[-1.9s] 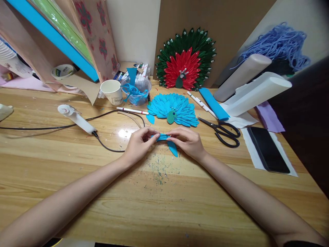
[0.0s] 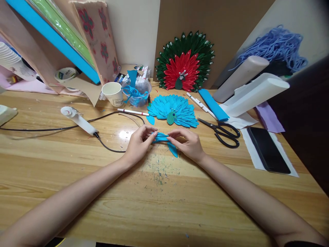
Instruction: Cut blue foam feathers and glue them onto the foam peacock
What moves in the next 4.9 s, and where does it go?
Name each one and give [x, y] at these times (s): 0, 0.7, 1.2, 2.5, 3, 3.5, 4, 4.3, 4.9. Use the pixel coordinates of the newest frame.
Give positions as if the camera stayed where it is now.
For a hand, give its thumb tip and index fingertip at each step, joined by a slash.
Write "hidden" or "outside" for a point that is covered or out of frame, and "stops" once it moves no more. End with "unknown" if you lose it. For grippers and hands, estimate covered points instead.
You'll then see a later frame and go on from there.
left hand: [157, 133]/[157, 131] [157, 134]/[154, 145] [155, 132]/[154, 139] [162, 139]/[160, 140] [164, 140]/[162, 142] [158, 133]/[156, 136] [158, 132]/[155, 134] [159, 133]/[156, 138] [160, 135]/[161, 139]
right hand: [169, 139]/[168, 136] [171, 147]/[165, 148] [170, 145]/[165, 145] [164, 145]/[168, 143] [163, 148]/[165, 145] [167, 135]/[167, 137] [167, 141]/[166, 136] [168, 139]/[165, 138] [168, 138]/[165, 137]

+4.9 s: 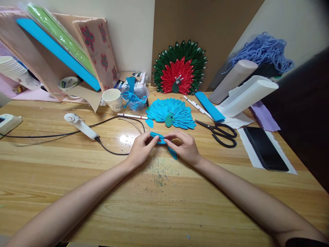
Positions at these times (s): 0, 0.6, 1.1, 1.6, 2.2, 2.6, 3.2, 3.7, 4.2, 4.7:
small folded blue foam feather: [158, 137] [159, 139] [159, 139] [160, 140] [155, 133] [156, 132] [160, 139] [153, 134] [151, 129] [155, 134]
left hand: [159, 138]/[160, 141] [159, 137]/[159, 140] [159, 137]/[159, 141] [159, 137]/[157, 141] [150, 131]/[151, 138] [151, 131]/[153, 137] [156, 135]/[157, 138] [153, 137]/[152, 131] stops
right hand: [166, 140]/[164, 139] [167, 140]/[165, 141] [168, 140]/[166, 141] [168, 140]/[167, 141] [176, 129]/[176, 133] [172, 131]/[172, 135] [167, 137]/[168, 133] [164, 141]/[165, 136] [164, 141]/[163, 139] [167, 137]/[168, 132]

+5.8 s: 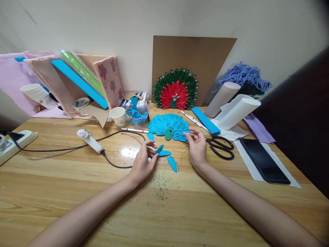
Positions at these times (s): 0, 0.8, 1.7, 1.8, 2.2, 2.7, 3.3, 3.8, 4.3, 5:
small folded blue foam feather: [159, 149] [159, 151] [72, 161] [69, 161] [65, 164] [66, 163] [66, 163] [66, 163] [65, 163] [53, 163]
white hot glue gun: [90, 141] [90, 141] [90, 141] [89, 142] [97, 150] [95, 158] [96, 157] [95, 158] [96, 157] [82, 141]
left hand: [158, 154]/[155, 144] [149, 149]/[151, 148] [63, 162]/[74, 166] [60, 161]/[72, 162] [56, 162]/[64, 163] [57, 162]/[65, 163] [57, 162]/[65, 162] [57, 162]/[65, 162] [56, 162]/[63, 162] [42, 166]/[50, 166]
right hand: [185, 133]/[188, 130] [172, 159]/[167, 159] [97, 156]/[100, 147] [85, 154]/[90, 148] [92, 158]/[97, 159] [93, 165]/[98, 165] [94, 164]/[100, 165] [94, 165]/[101, 166] [94, 164]/[100, 165] [78, 147]/[84, 151]

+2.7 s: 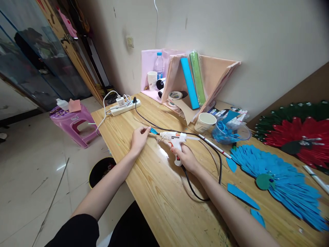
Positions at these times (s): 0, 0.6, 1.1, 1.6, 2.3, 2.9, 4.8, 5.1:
white hot glue gun: [175, 142] [175, 142] [175, 142] [175, 142] [176, 124] [173, 122] stops
blue foam peacock: [272, 178] [272, 178] [272, 178] [272, 178] [272, 178] [272, 178] [288, 181] [308, 189]
left hand: [151, 127]/[151, 130] [151, 127]/[152, 130] [151, 127]/[152, 130] [151, 127]/[151, 129] [147, 125]/[146, 127] [150, 125]/[150, 125] [281, 166]/[264, 149] [301, 169]/[276, 157]
right hand: [172, 147]/[172, 149] [173, 146]/[173, 150] [172, 147]/[173, 151] [172, 146]/[172, 149] [171, 127]/[170, 131] [176, 142]/[178, 135] unknown

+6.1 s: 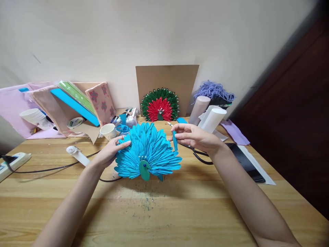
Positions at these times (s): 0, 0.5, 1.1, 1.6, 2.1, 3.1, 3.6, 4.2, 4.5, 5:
small folded blue foam feather: [175, 141] [176, 128] [173, 134] [171, 149] [167, 153] [162, 159] [161, 160] [161, 161] stops
blue foam peacock: [148, 152] [145, 156] [147, 178] [150, 188] stops
left hand: [132, 142]/[132, 141] [134, 144]/[132, 142] [137, 160]/[136, 157] [160, 160]/[161, 160] [160, 161]/[159, 162] [160, 160]/[159, 161] [160, 161]/[158, 161] [160, 161]/[158, 159] [161, 164]/[161, 161] [159, 162]/[162, 161]
right hand: [176, 136]/[172, 131] [177, 124]/[175, 120] [175, 130]/[174, 127] [173, 149]/[173, 145] [169, 151]/[170, 149] [164, 160]/[162, 156] [162, 160]/[162, 157] [162, 161]/[162, 156] [162, 160]/[162, 156] [164, 159]/[163, 156]

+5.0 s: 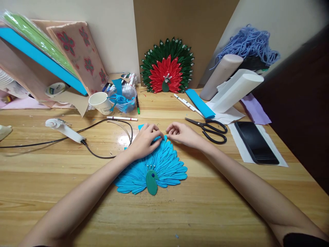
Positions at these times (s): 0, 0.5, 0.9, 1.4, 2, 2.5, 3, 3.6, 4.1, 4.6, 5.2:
small folded blue foam feather: [164, 141] [164, 140] [163, 140] [161, 140] [167, 137] [170, 136] stops
blue foam peacock: [151, 166] [151, 166] [150, 167] [149, 167] [150, 162] stops
left hand: [162, 140]/[165, 139] [154, 138]/[153, 133] [152, 138]/[153, 135] [154, 133]/[150, 136] [163, 130]/[156, 132] [167, 129]/[161, 131] stops
right hand: [168, 136]/[167, 133] [168, 135]/[166, 135] [166, 136]/[165, 137] [165, 139]/[164, 136] [172, 139]/[171, 137] [175, 137]/[172, 135] [174, 136]/[172, 136] [175, 138]/[173, 137] [176, 136]/[172, 135] [177, 135]/[174, 133] [176, 135]/[173, 131]

